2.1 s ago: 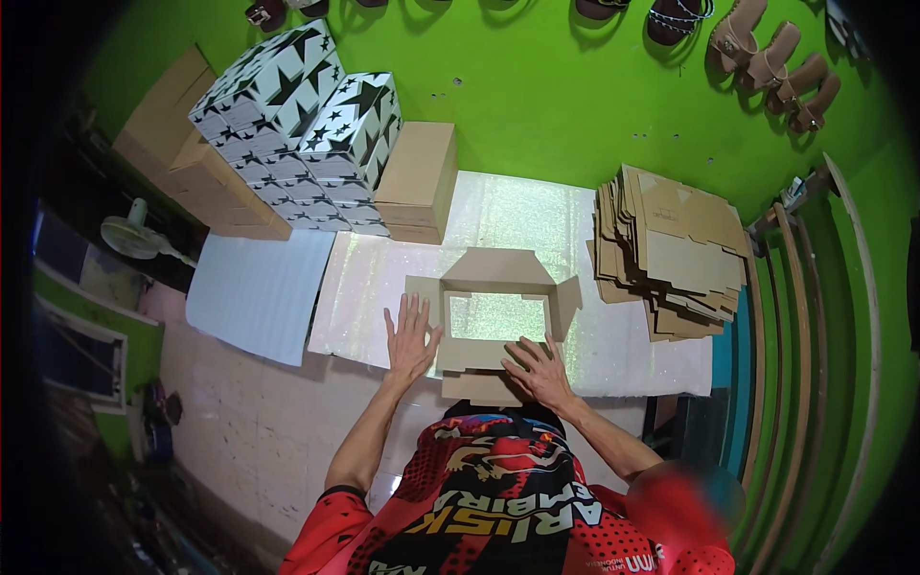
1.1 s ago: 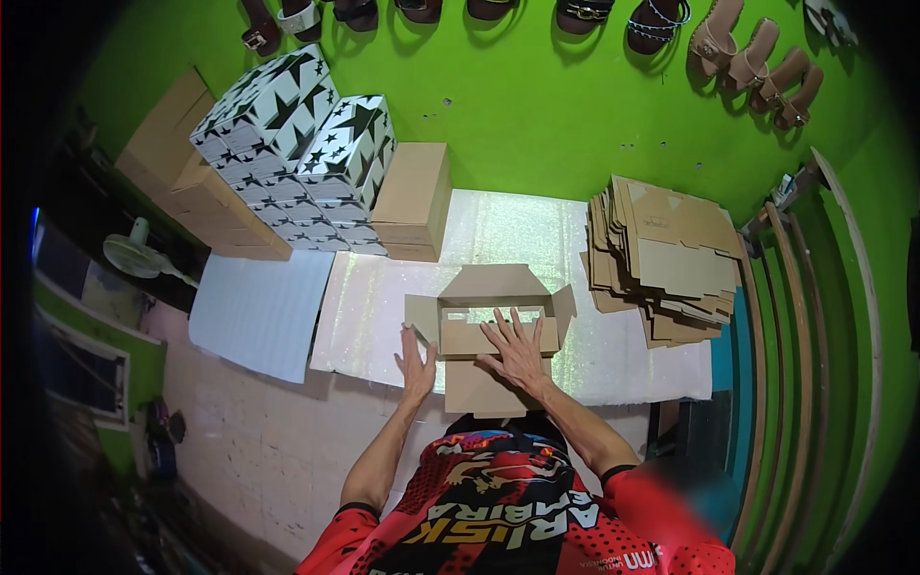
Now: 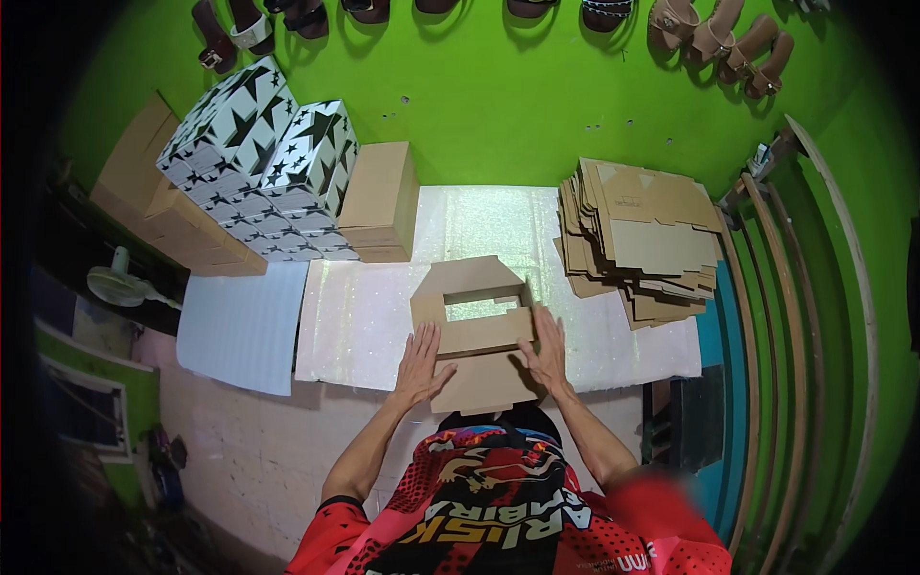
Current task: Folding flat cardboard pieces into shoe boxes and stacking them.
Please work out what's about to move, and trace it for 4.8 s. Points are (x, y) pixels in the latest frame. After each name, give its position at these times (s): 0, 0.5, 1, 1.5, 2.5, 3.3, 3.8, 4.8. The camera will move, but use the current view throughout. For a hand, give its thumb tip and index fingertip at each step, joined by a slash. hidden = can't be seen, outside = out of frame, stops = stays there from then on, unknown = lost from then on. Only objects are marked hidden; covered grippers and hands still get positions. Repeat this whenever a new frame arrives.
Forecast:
left hand: (456, 367)/(437, 326) (456, 364)/(439, 325) (453, 359)/(441, 320) (459, 369)/(444, 319) (472, 364)/(464, 322) (452, 371)/(419, 300) (446, 365)/(419, 293) (453, 365)/(439, 320)
right hand: (521, 339)/(544, 308) (495, 340)/(503, 315) (473, 341)/(479, 315) (475, 350)/(477, 325) (496, 342)/(500, 311) (498, 353)/(510, 285) (509, 344)/(512, 283) (472, 319)/(479, 289)

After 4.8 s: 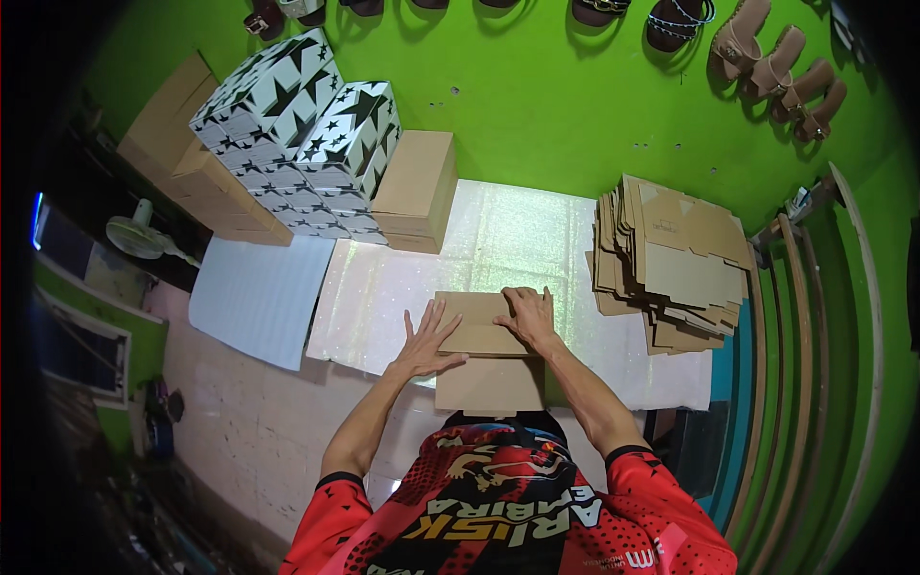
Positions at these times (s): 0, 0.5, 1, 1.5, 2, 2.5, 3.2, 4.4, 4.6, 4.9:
brown cardboard shoe box: (490, 333) (488, 334) (494, 330) (490, 328) (516, 269) (507, 308) (510, 307) (507, 322) stops
left hand: (468, 364)/(460, 317) (488, 363)/(489, 318) (451, 367)/(463, 290) (448, 283)/(430, 285) (444, 314)/(436, 278) (434, 315)/(433, 297) (453, 288)/(454, 275) (488, 357)/(494, 318) (489, 356)/(493, 317) (499, 358)/(508, 325)
right hand: (494, 320)/(505, 291) (510, 361)/(507, 298) (528, 364)/(512, 301) (532, 288)/(559, 291) (575, 317)/(586, 300) (579, 330)/(582, 315) (571, 304)/(570, 293) (520, 359)/(525, 324) stops

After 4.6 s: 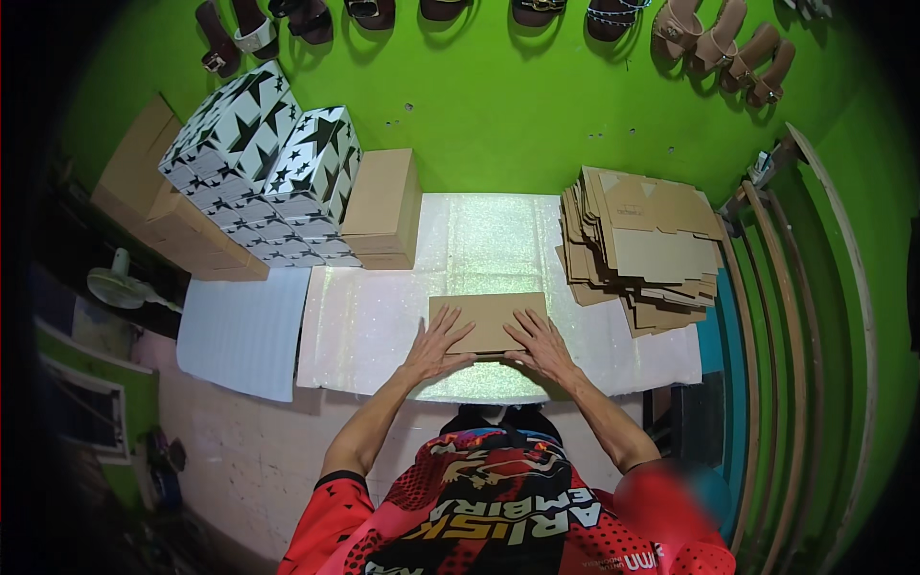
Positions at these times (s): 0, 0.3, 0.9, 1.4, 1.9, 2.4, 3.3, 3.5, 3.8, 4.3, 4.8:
brown cardboard shoe box: (487, 325) (489, 324) (473, 300) (472, 298) (399, 181) (370, 171) (366, 172) (383, 165) (369, 173) stops
left hand: (474, 362)/(474, 323) (485, 362)/(489, 328) (451, 324)/(455, 301) (478, 362)/(466, 325) (386, 259)/(378, 218) unknown
right hand: (505, 357)/(505, 325) (503, 360)/(500, 327) (493, 362)/(507, 326) (492, 362)/(485, 337) (412, 256)/(403, 228) (393, 227)/(372, 205) (400, 236)/(369, 209) (393, 229)/(375, 203) (425, 242)/(425, 212) (617, 238)/(627, 223) (610, 261)/(620, 241)

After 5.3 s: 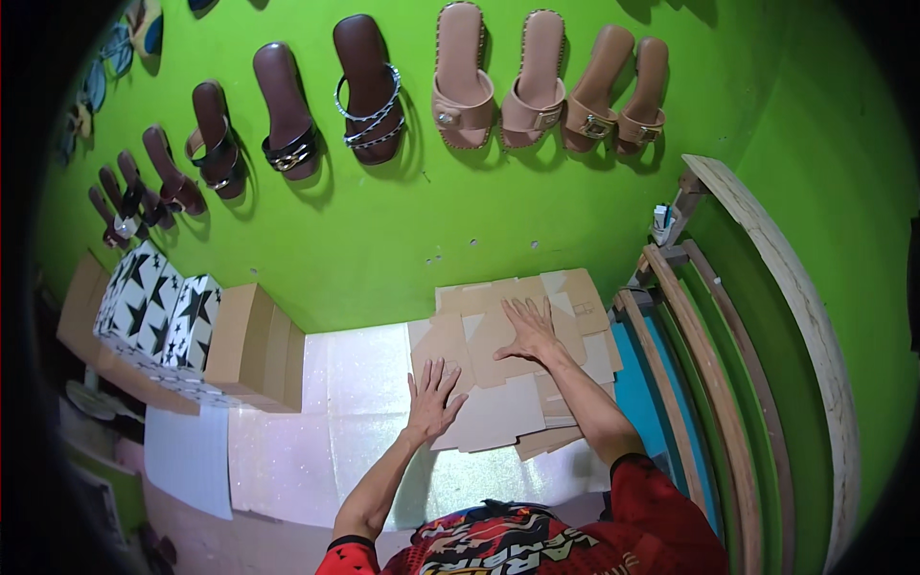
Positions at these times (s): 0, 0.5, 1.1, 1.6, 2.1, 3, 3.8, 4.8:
brown cardboard shoe box blank: (489, 367) (423, 423) (374, 476) (344, 463) (314, 447) (338, 492) (347, 494) (358, 483)
left hand: (466, 399)/(457, 369) (393, 455)/(381, 430) (389, 524)/(386, 500) (385, 507)/(381, 486) (356, 529)/(369, 513) (342, 525)/(349, 532) (306, 482)/(294, 456) (309, 458)/(302, 435)
right hand: (495, 362)/(504, 300) (420, 424)/(425, 372) (406, 474)/(419, 423) (353, 426)/(358, 420) (354, 466)/(350, 456) (376, 456)/(371, 425) (365, 453)/(345, 437) (414, 458)/(435, 433)

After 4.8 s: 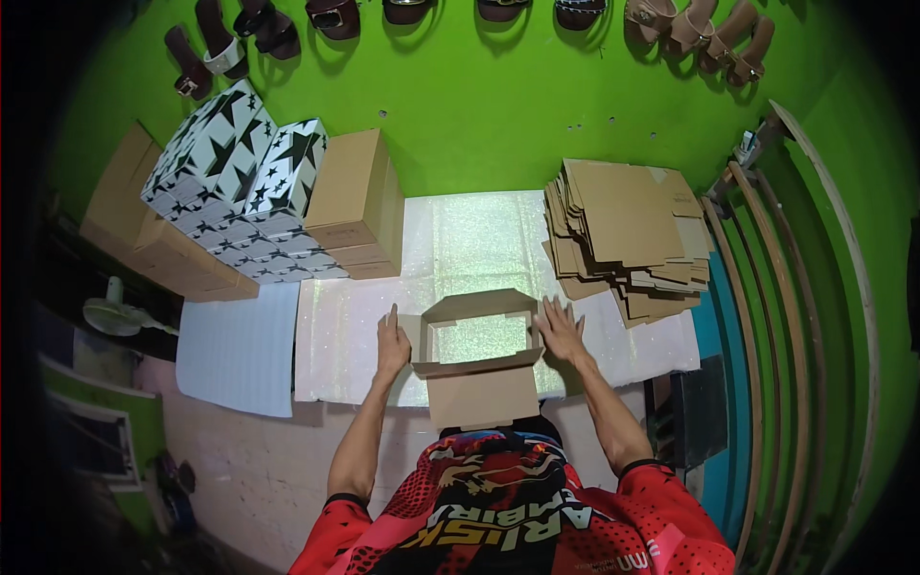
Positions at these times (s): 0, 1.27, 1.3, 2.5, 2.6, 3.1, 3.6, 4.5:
left hand: (404, 330)/(395, 305) (430, 339)/(422, 309) (435, 337)/(424, 308) (429, 344)/(420, 313) (410, 363)/(405, 332) (440, 402)/(439, 377) (441, 344)/(438, 319) (469, 377)/(456, 343)
right hand: (532, 320)/(546, 299) (489, 402)/(499, 362) (487, 398)/(497, 358) (517, 355)/(518, 328) (549, 364)/(547, 341) (531, 414)/(523, 393) (503, 370)/(514, 335) (510, 380)/(506, 345)

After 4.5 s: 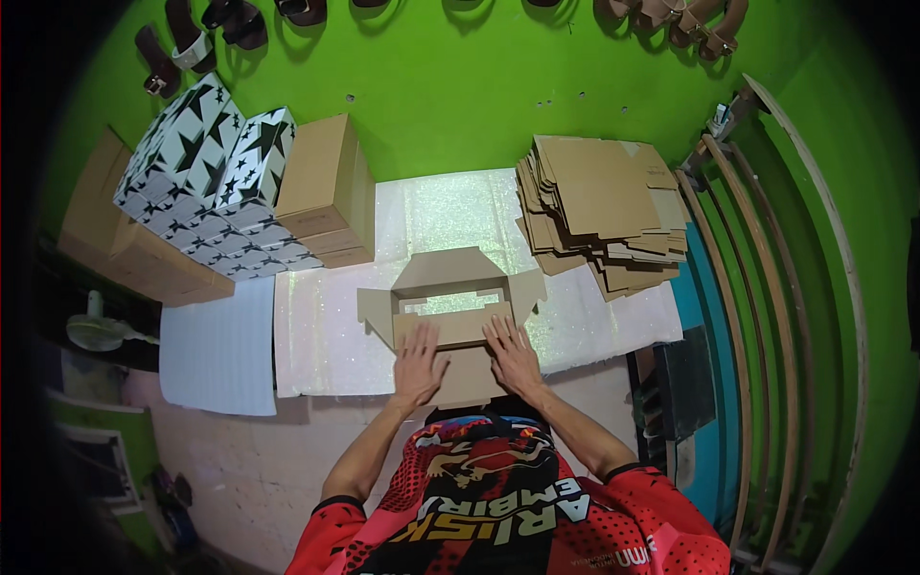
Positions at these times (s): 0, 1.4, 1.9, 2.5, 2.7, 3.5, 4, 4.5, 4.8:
right hand: (491, 360)/(484, 325) (494, 321)/(503, 289) (494, 348)/(507, 314) (497, 346)/(505, 314) (498, 347)/(504, 314) (483, 342)/(493, 298) (499, 296)/(500, 274) (502, 289)/(496, 268) (495, 292)/(493, 279)

